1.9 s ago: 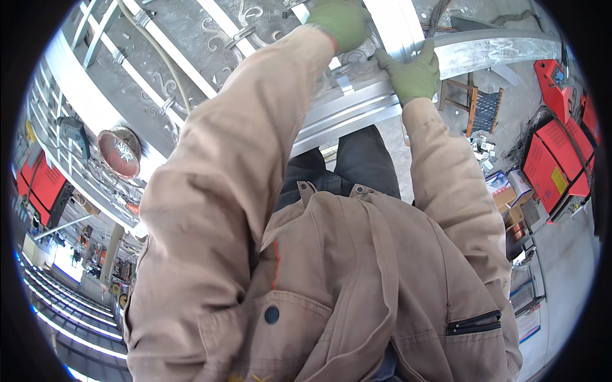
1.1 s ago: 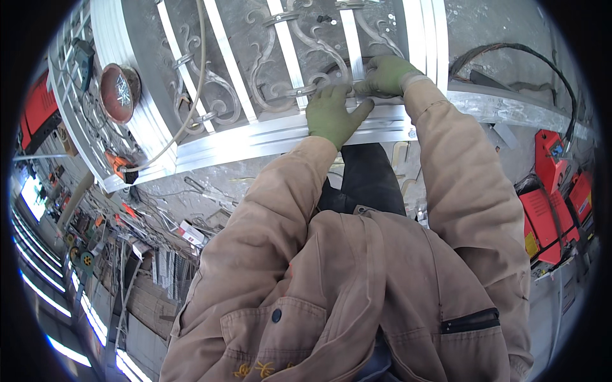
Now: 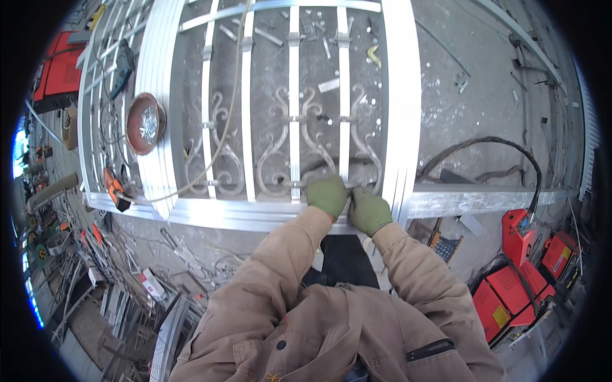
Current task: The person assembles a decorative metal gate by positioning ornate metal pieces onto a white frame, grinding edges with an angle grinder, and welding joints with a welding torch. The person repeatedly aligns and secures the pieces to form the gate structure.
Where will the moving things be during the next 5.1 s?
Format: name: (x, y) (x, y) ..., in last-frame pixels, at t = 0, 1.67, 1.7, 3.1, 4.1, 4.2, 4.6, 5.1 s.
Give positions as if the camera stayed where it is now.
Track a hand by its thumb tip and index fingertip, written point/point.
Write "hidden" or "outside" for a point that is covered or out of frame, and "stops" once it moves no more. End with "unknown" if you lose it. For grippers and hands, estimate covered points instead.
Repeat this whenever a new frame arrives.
ornate silver metal scroll piece: (361, 143) (417, 133) (416, 134) (388, 134) stops
left hand: (351, 190)/(336, 187) (349, 188)/(326, 183) (348, 188)/(326, 184) (297, 207)/(296, 201) (257, 313)/(261, 310) (238, 314)/(241, 312) (182, 295)/(186, 292) (158, 272)/(159, 271)
right hand: (353, 198)/(357, 190) (401, 179)/(404, 176) (400, 180)/(403, 177) (363, 185)/(370, 179) (239, 216)/(253, 207) (205, 235)/(218, 227) (153, 253)/(161, 245) (142, 230)/(149, 221)

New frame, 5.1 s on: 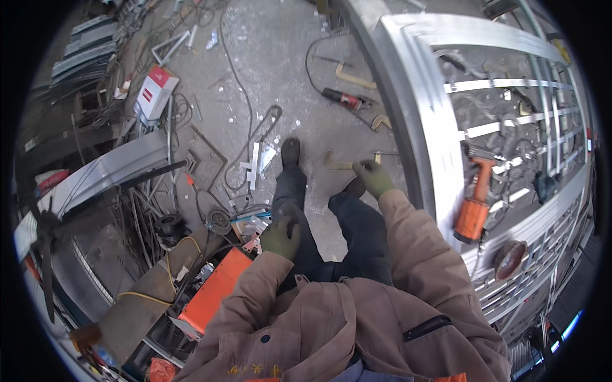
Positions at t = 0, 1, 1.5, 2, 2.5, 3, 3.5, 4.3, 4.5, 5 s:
red and black corded angle grinder: (346, 99) (338, 121) (352, 268) (384, 379) (412, 370) (417, 352) (412, 366) (427, 355) (436, 348) (438, 323)
left hand: (297, 226)/(288, 217) (267, 198)/(263, 182) (293, 251)/(326, 242) (345, 334)/(350, 330) (396, 311)/(398, 305) (373, 295)/(372, 290) (377, 310)/(376, 303) (379, 318)/(384, 308) (340, 318)/(337, 306) (313, 298)/(308, 284)
right hand: (353, 165)/(360, 164) (335, 123)/(328, 125) (330, 267)/(335, 258) (380, 376)/(382, 366) (412, 367)/(415, 358) (409, 352)/(413, 343) (404, 365)/(409, 359) (417, 354)/(423, 347) (426, 349)/(435, 338) (424, 325)/(433, 309)

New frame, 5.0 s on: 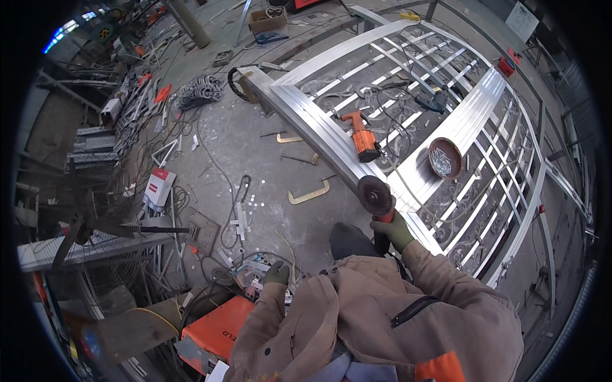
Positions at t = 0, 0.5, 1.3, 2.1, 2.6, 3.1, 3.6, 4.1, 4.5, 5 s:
red and black corded angle grinder: (382, 214) (314, 156) (292, 146) (292, 167) (300, 145) (306, 127) (304, 86) (300, 40) (301, 35) (300, 113)
left hand: (288, 268)/(284, 264) (253, 223)/(251, 221) (211, 134)/(213, 134) (282, 75)/(284, 77) (293, 86)/(295, 89) (297, 108)/(297, 111) (299, 99)/(299, 102) (299, 48)/(297, 51) (276, 40)/(283, 46) (275, 66)/(280, 68)
right hand: (373, 225)/(378, 215) (307, 167)/(314, 156) (279, 151)/(297, 147) (279, 165)/(286, 177) (287, 146)/(293, 154) (286, 141)/(290, 149) (284, 140)/(286, 148) (257, 160)/(255, 164) (289, 57)/(296, 64) (314, 109)/(319, 109)

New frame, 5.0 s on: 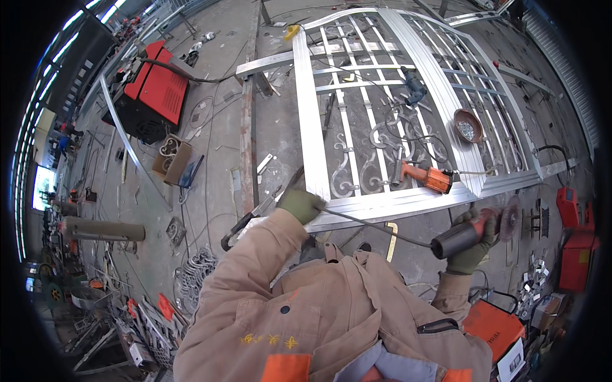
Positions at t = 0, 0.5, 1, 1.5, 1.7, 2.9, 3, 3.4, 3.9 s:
red and black corded angle grinder: (473, 232) (504, 245) (512, 259) (542, 232) (548, 213) (541, 176) stops
left hand: (317, 209)/(322, 206) (188, 182)/(207, 179) (326, 178)/(327, 184) (475, 95)/(471, 93) (483, 120)/(473, 119) (544, 179)/(536, 181) (544, 176)/(537, 177) (539, 174)/(535, 172) (538, 170)/(534, 173)
right hand: (492, 221)/(478, 214) (522, 239)/(512, 228) (526, 257)/(522, 250) (553, 226)/(546, 223) (555, 204)/(550, 205) (543, 174)/(538, 176) stops

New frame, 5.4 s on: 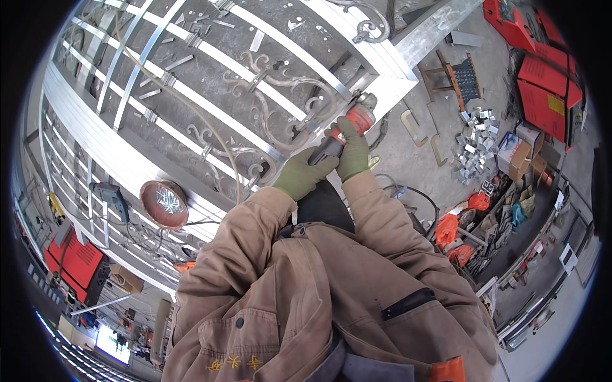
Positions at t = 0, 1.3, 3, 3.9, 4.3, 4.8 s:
red and black corded angle grinder: (346, 130) (347, 132) (266, 260) (226, 357) outside (206, 370)
left hand: (335, 159)/(328, 159) (328, 163)/(321, 160) (292, 254)/(283, 221) (254, 337)/(258, 318) (222, 362)/(218, 350) (211, 352)/(209, 344)
right hand: (340, 121)/(341, 122) (333, 123)/(335, 122) (308, 180)/(289, 174) (224, 316)/(219, 300) (264, 305)/(262, 301) (183, 362)/(179, 368)

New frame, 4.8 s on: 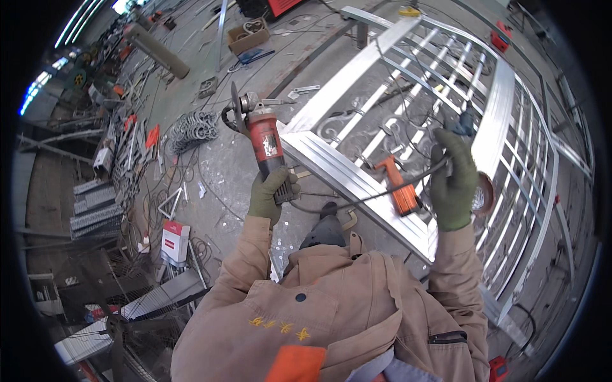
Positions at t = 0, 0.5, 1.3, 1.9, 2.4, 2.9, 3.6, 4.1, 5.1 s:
red and black corded angle grinder: (266, 145) (214, 143) (321, 102) (333, 92) (334, 91) (330, 87) (337, 98) (337, 98) hidden
left hand: (283, 168)/(284, 165) (234, 161)/(234, 164) (325, 124)/(312, 123) (336, 109)/(323, 108) (334, 111)/(318, 107) (331, 108)/(320, 106) (377, 185)/(374, 163) (440, 283)/(442, 266) (481, 315)/(477, 309)
right hand: (435, 154)/(436, 133) (352, 169)/(353, 165) (353, 212)/(361, 202) (352, 211)/(361, 205) (354, 212)/(363, 207) (349, 205)/(354, 202) (394, 300)/(400, 294) (425, 344)/(426, 338) (524, 286)/(529, 282)

